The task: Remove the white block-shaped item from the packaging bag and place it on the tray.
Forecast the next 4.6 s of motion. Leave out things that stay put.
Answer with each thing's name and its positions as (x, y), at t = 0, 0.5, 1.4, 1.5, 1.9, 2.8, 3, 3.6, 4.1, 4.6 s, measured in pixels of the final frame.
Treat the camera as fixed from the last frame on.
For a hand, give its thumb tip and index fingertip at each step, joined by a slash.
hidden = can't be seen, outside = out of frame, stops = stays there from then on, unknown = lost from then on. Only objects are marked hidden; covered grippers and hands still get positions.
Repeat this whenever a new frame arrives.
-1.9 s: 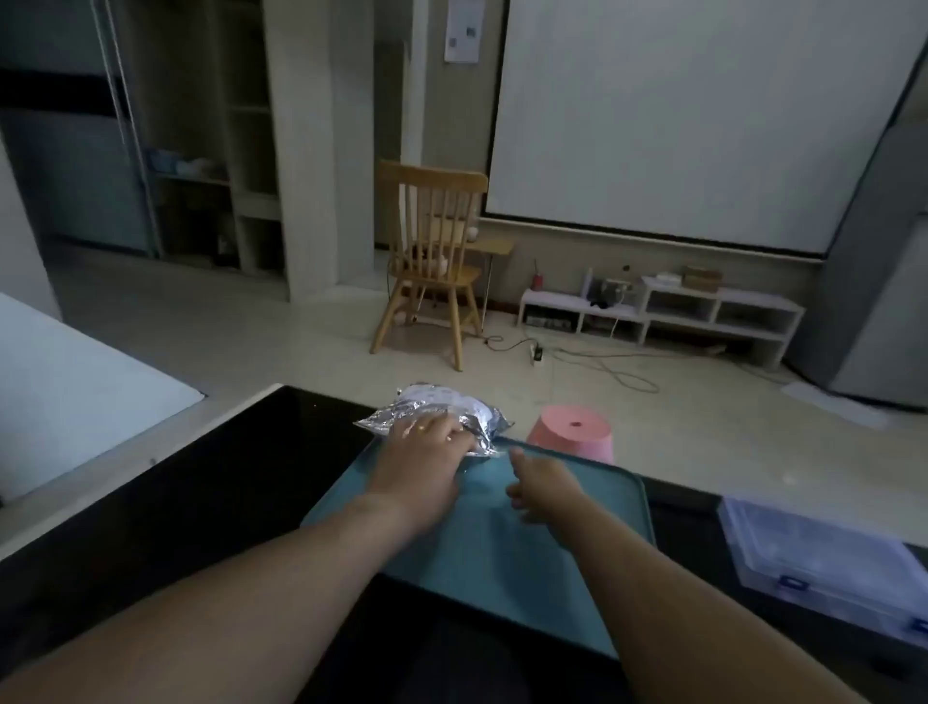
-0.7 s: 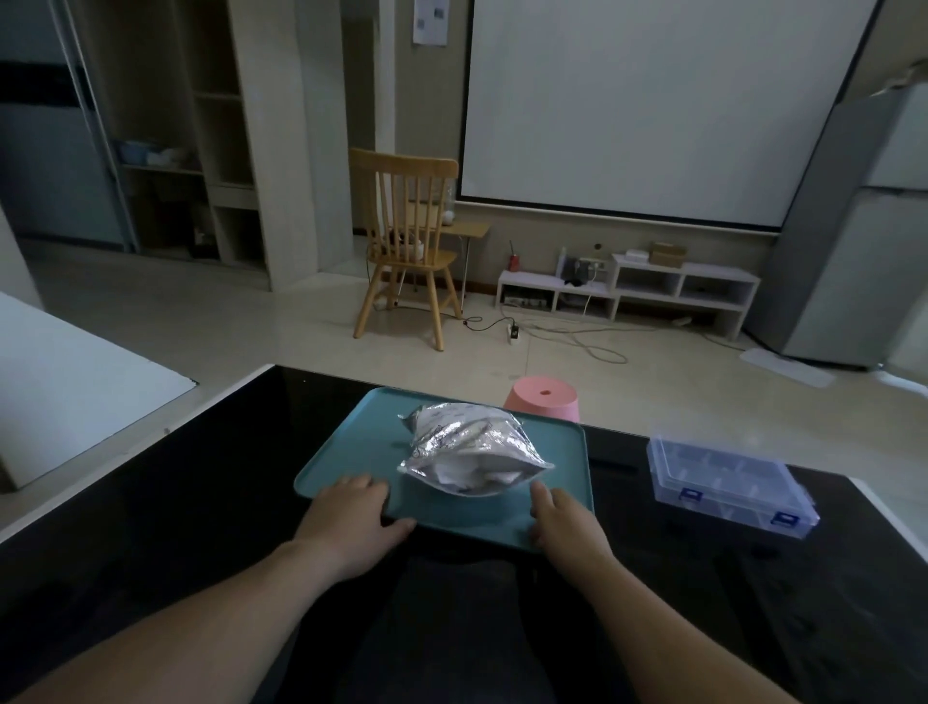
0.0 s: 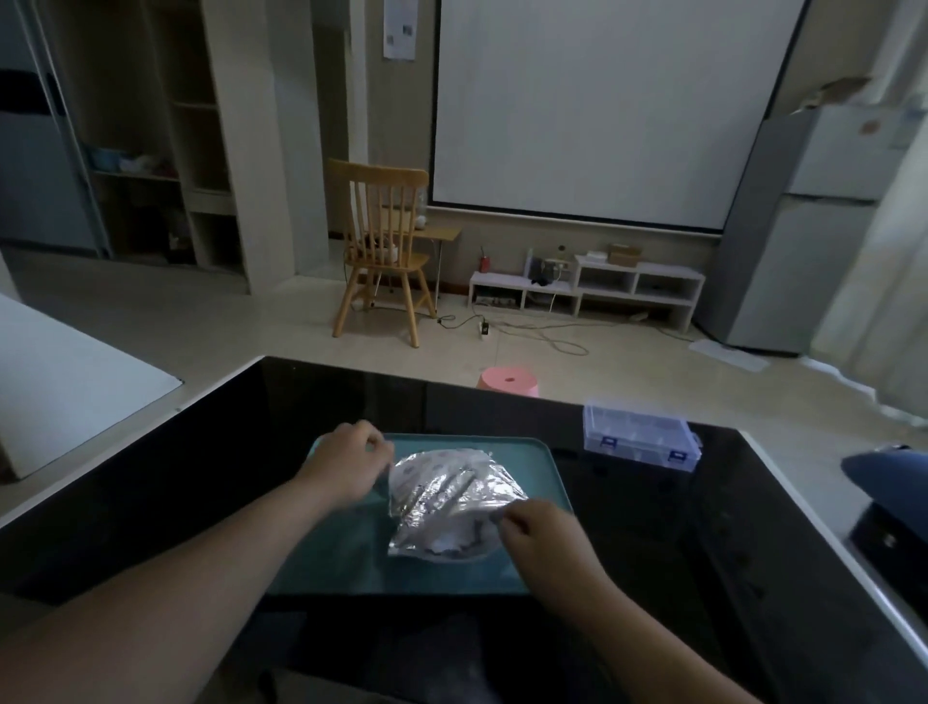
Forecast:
silver foil bag: (450, 501) (443, 492) (424, 496) (409, 490) (379, 479) (377, 469) (377, 467) (413, 470) stops
pile of white square pads: hidden hidden hidden hidden (470, 469) (474, 495) stops
left hand: (388, 446)/(381, 454) (413, 449)/(420, 473) (381, 440)/(395, 454) (366, 437)/(378, 456) (330, 431)/(341, 453) (329, 422)/(340, 443) (330, 421)/(342, 442) (371, 419)/(377, 438) (382, 419)/(387, 441) (367, 418)/(369, 436)
right hand: (504, 527)/(494, 535) (457, 522)/(448, 458) (430, 475)/(425, 470) (435, 480)/(427, 475) (448, 526)/(467, 460) (473, 461)/(488, 445) (489, 448)/(482, 438) (418, 465)/(407, 444) (411, 484)/(408, 484) (420, 457)/(408, 453)

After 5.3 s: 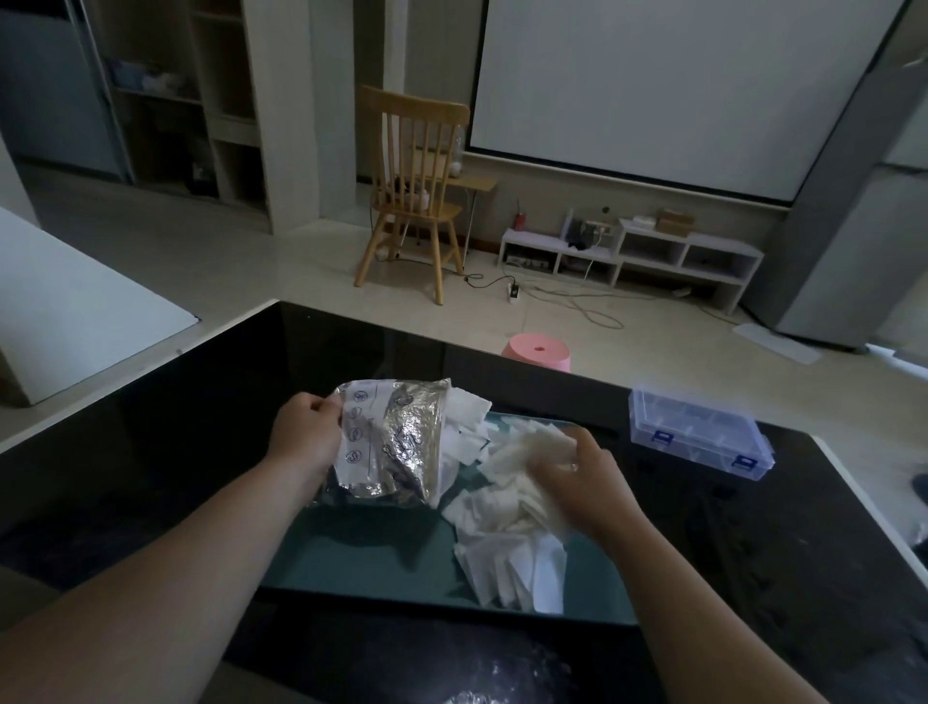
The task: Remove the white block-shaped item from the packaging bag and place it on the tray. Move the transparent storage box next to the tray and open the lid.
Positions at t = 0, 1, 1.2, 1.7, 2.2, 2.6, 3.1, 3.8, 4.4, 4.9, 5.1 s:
silver foil bag: (389, 443) (404, 431) (426, 458) (455, 412) (439, 408) (429, 426) (394, 425) (323, 424) stops
teal tray: (450, 508) (450, 508) (450, 508) (450, 508) (450, 508) (450, 508) (450, 508) (450, 508) (423, 522) (408, 505) (408, 505)
left hand: (335, 388)/(337, 409) (374, 369)/(364, 375) (412, 397)/(403, 393) (456, 381)/(436, 386) (426, 354)/(406, 363) (412, 367)/(390, 379) (367, 367)/(356, 376) (467, 477)/(459, 421) (569, 525)/(543, 488) (669, 451)/(656, 418) (672, 422)/(643, 396)
right hand: (535, 457)/(551, 435) (546, 427)/(557, 403) (512, 466)/(530, 427) (555, 419)/(554, 396) (533, 447)/(536, 413) (497, 458)/(509, 421) (553, 433)/(565, 409) (569, 480)/(570, 451) (597, 555)/(588, 545) (752, 467)/(764, 454) (762, 444)/(775, 431)

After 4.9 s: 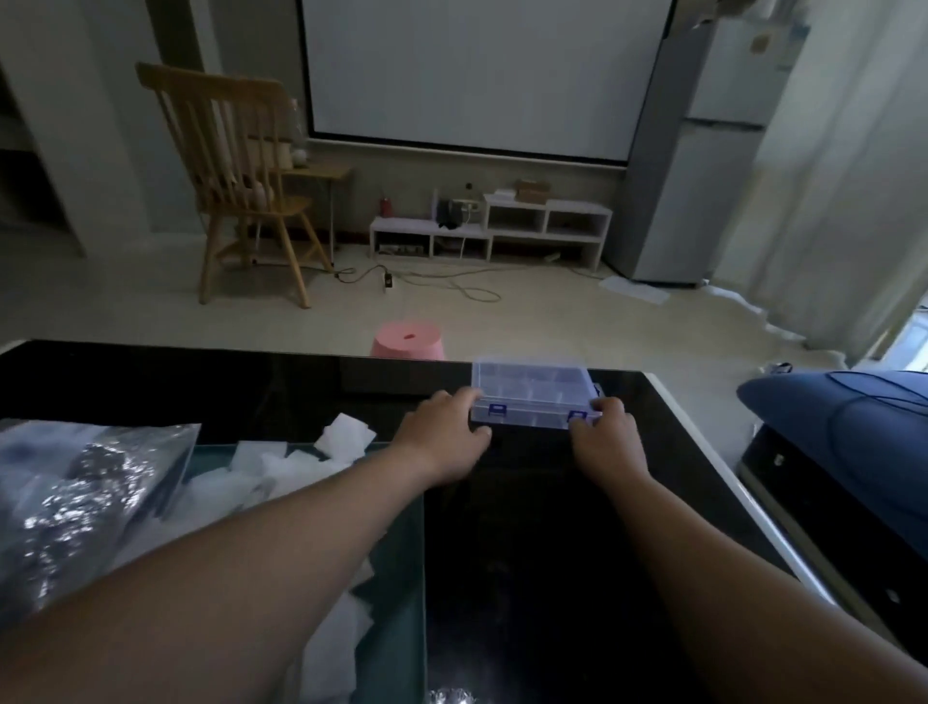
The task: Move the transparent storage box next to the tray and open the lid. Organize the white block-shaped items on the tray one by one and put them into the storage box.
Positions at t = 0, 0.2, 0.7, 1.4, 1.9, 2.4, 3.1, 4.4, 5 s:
transparent storage box: (534, 395) (536, 394) (532, 493) (542, 571) (518, 537) (545, 530) stops
stack of white square pads: hidden hidden hidden hidden hidden hidden (288, 622) (222, 590) (220, 571)
left hand: (491, 426)/(481, 392) (506, 391)/(480, 370) (483, 517)/(455, 466) (504, 571)/(445, 558) (440, 421)/(421, 410) (247, 487)/(257, 488) (260, 582)/(238, 595) (248, 468)/(328, 499) (248, 499)/(264, 530)
right hand: (577, 422)/(591, 404) (590, 394)/(603, 378) (609, 546)/(600, 505) (606, 548)/(642, 512) (584, 581)/(589, 581) (369, 527)/(360, 526) (318, 647)/(341, 602) (181, 637)/(226, 590) (333, 638)/(331, 567)

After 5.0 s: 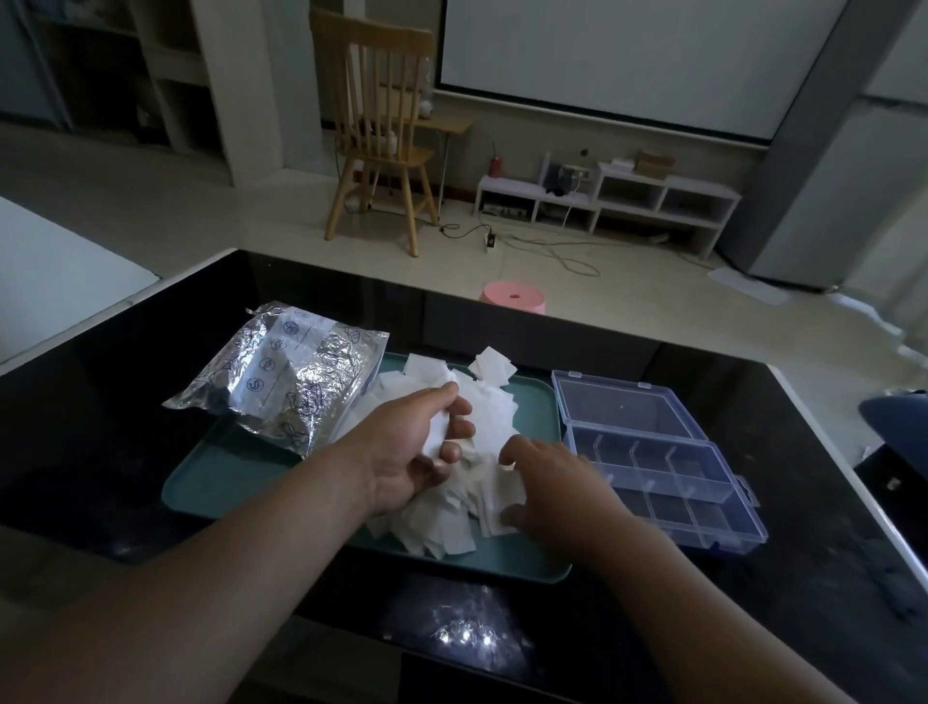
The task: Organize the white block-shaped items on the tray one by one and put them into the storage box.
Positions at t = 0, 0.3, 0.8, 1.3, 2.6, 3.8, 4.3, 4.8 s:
stack of white square pads: (436, 434) (435, 434) (490, 453) (476, 449) (463, 436) (440, 439) (434, 445) (459, 454)
left hand: (459, 388)/(467, 413) (459, 394)/(468, 416) (496, 402)/(523, 442) (480, 410)/(510, 424) (476, 388)/(507, 412) (465, 396)/(471, 393) (467, 409)/(464, 412) (508, 423)/(496, 441)
right hand: (500, 506)/(497, 456) (508, 487)/(514, 482) (522, 441)/(518, 441) (518, 421)/(520, 421) (454, 459)/(480, 438) (532, 410)/(529, 415) (508, 476)/(512, 476) (531, 450)/(529, 455)

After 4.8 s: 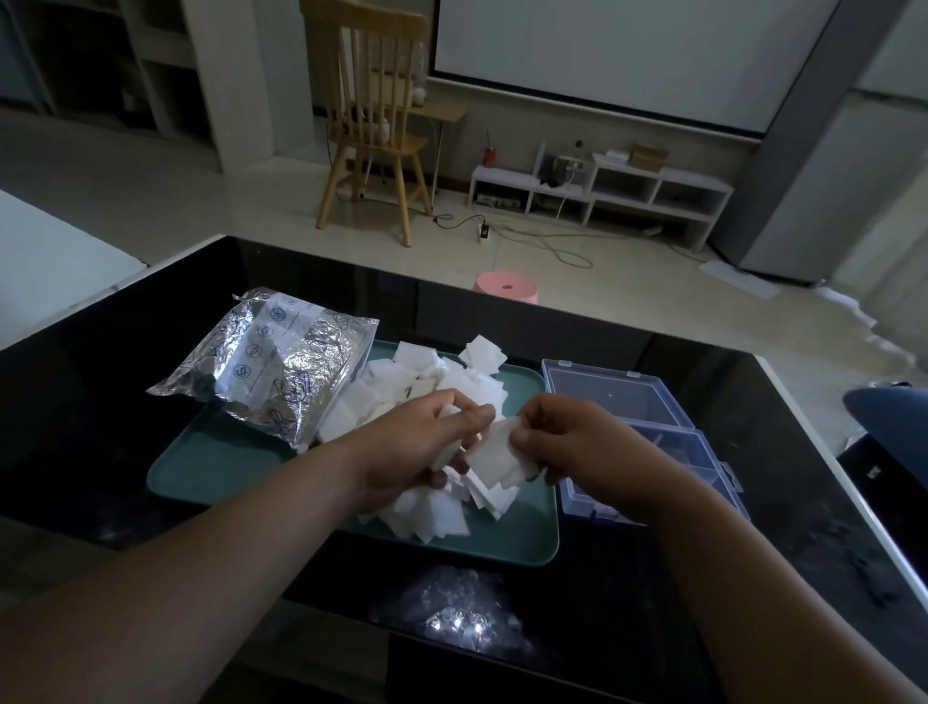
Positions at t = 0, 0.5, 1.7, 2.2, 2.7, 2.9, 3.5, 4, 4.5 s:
stack of white square pads: (447, 440) (467, 453) (459, 438) (460, 435) (456, 428) (462, 424) (479, 424) (473, 424) (496, 428)
left hand: (496, 409)/(485, 427) (501, 425)/(518, 440) (489, 378)/(511, 414) (479, 370)/(524, 416) (471, 366)/(507, 408) (472, 370)/(494, 395) (478, 401)/(499, 388) (491, 384)/(508, 394) (506, 376)/(529, 392)
right hand: (519, 436)/(517, 441) (495, 443)/(500, 429) (443, 463)/(477, 433) (440, 466)/(477, 440) (452, 467)/(477, 433) (458, 439)/(485, 421) (484, 426)/(497, 440) (483, 417)/(488, 457) (505, 416)/(503, 440)

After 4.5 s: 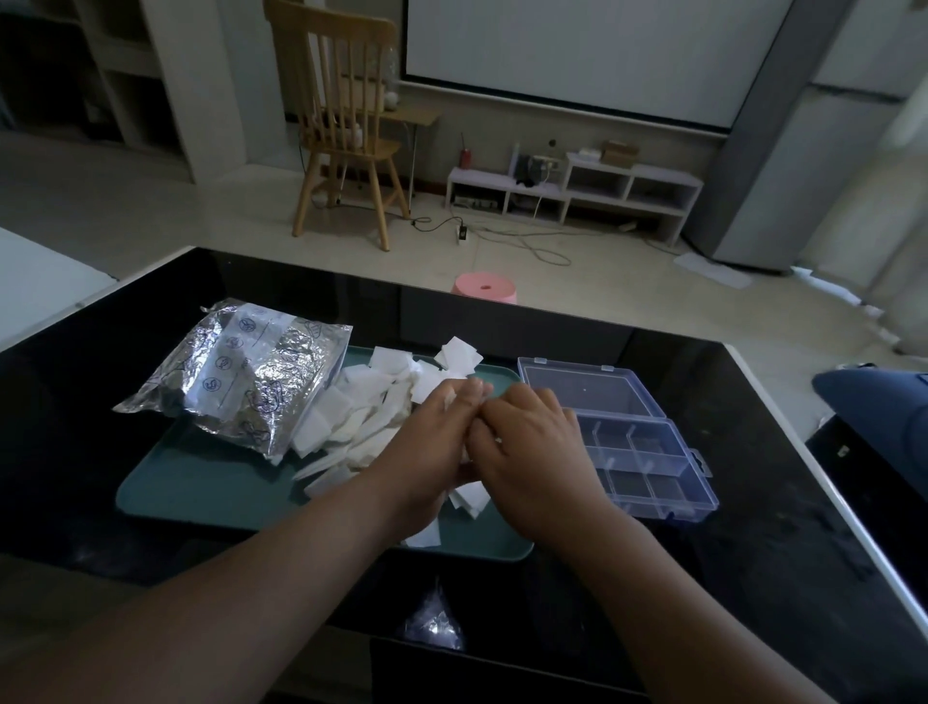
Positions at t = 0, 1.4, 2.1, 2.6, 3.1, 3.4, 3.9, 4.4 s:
stack of white square pads: (467, 428) (591, 390) (554, 437) (551, 440) (551, 440) (551, 440) hidden hidden
stack of white square pads: hidden hidden hidden hidden (446, 470) (443, 466) (433, 407) (375, 387)
left hand: (475, 376)/(499, 390) (550, 396)/(552, 385) (541, 425)/(554, 408) (522, 359)/(535, 350) (414, 421)/(424, 427) (413, 411)/(423, 415) (444, 370)/(460, 388) (387, 366)/(391, 343)
right hand: (475, 415)/(475, 440) (599, 396)/(607, 392) (561, 432)/(570, 427) (559, 397)/(549, 410) (437, 509)/(473, 469) (492, 461)/(490, 462) (417, 424)/(435, 402) (458, 379)/(453, 387)

